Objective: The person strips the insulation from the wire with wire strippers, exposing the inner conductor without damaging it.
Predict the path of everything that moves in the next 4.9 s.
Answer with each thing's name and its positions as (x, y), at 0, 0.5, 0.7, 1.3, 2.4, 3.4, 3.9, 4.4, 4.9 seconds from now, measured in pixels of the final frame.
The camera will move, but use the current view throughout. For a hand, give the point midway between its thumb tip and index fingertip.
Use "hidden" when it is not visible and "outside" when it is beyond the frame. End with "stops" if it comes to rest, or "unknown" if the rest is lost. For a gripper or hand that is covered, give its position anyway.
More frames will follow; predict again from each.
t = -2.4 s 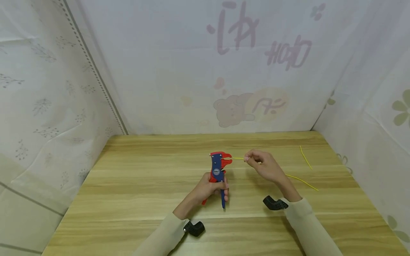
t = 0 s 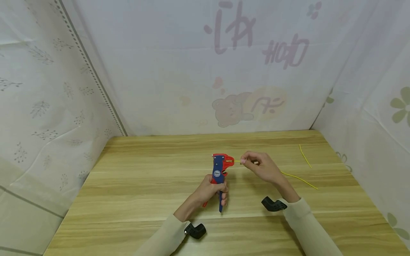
red and blue wire stripper: (217, 174) (218, 174) (219, 175) (217, 173) (215, 171) (207, 165) stops
yellow wire: (250, 161) (251, 161) (251, 162) (251, 161) (249, 160) (259, 157) (263, 155) (267, 153) (275, 155)
left hand: (223, 190) (224, 191) (224, 192) (221, 190) (219, 185) (214, 177) stops
right hand: (237, 164) (239, 164) (240, 164) (238, 163) (236, 163) (244, 158) (249, 155) (255, 153) (263, 154)

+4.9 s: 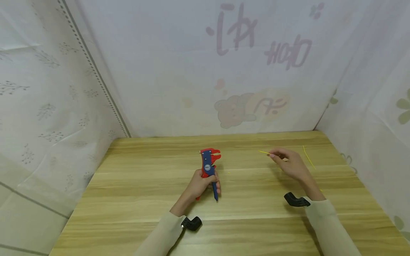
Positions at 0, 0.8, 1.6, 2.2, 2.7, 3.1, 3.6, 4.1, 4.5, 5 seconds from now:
yellow wire: (278, 156) (291, 162) (297, 167) stops
right hand: (266, 155) (281, 160) (288, 166) (291, 168) (295, 159) (300, 154) (302, 153) (303, 155) (303, 155) (304, 158)

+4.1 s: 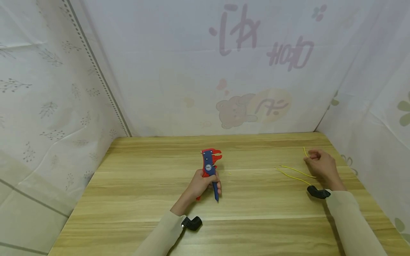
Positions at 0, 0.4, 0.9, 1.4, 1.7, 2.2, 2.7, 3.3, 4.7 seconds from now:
yellow wire: (308, 158) (308, 158) (307, 159) (307, 159) (306, 159) (305, 158) (300, 158) (295, 157) (282, 157)
right hand: (304, 156) (304, 156) (305, 159) (303, 159) (302, 158) (301, 157) (294, 157) (287, 158) (273, 158)

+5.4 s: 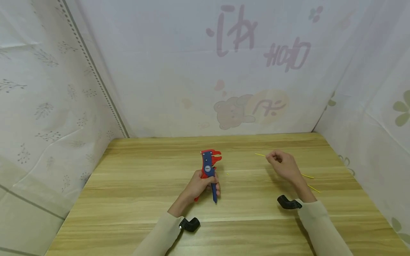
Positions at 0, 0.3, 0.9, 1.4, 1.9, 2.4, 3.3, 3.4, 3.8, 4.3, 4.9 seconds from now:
red and blue wire stripper: (208, 169) (210, 169) (213, 171) (216, 173) (219, 175) stops
yellow wire: (274, 158) (272, 158) (266, 160) (262, 162) (258, 164) stops
left hand: (214, 181) (216, 181) (220, 184) (224, 186) (226, 189) (227, 191) (226, 193) stops
right hand: (264, 159) (261, 159) (254, 161) (250, 163) (245, 164) stops

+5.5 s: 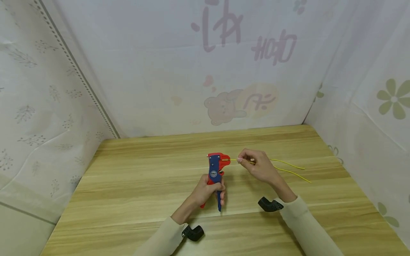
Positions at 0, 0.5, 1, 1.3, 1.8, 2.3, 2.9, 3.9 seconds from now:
red and blue wire stripper: (214, 174) (211, 171) (209, 170) (206, 168) (197, 169) (193, 170) (185, 171) (177, 171)
yellow wire: (247, 161) (246, 162) (252, 158) (256, 155) (262, 152) (270, 150) (277, 148) (289, 157)
left hand: (220, 190) (217, 186) (217, 182) (213, 181) (205, 179) (197, 177) (189, 178) (178, 175)
right hand: (234, 163) (233, 162) (237, 158) (243, 154) (250, 150) (260, 147) (268, 147) (279, 155)

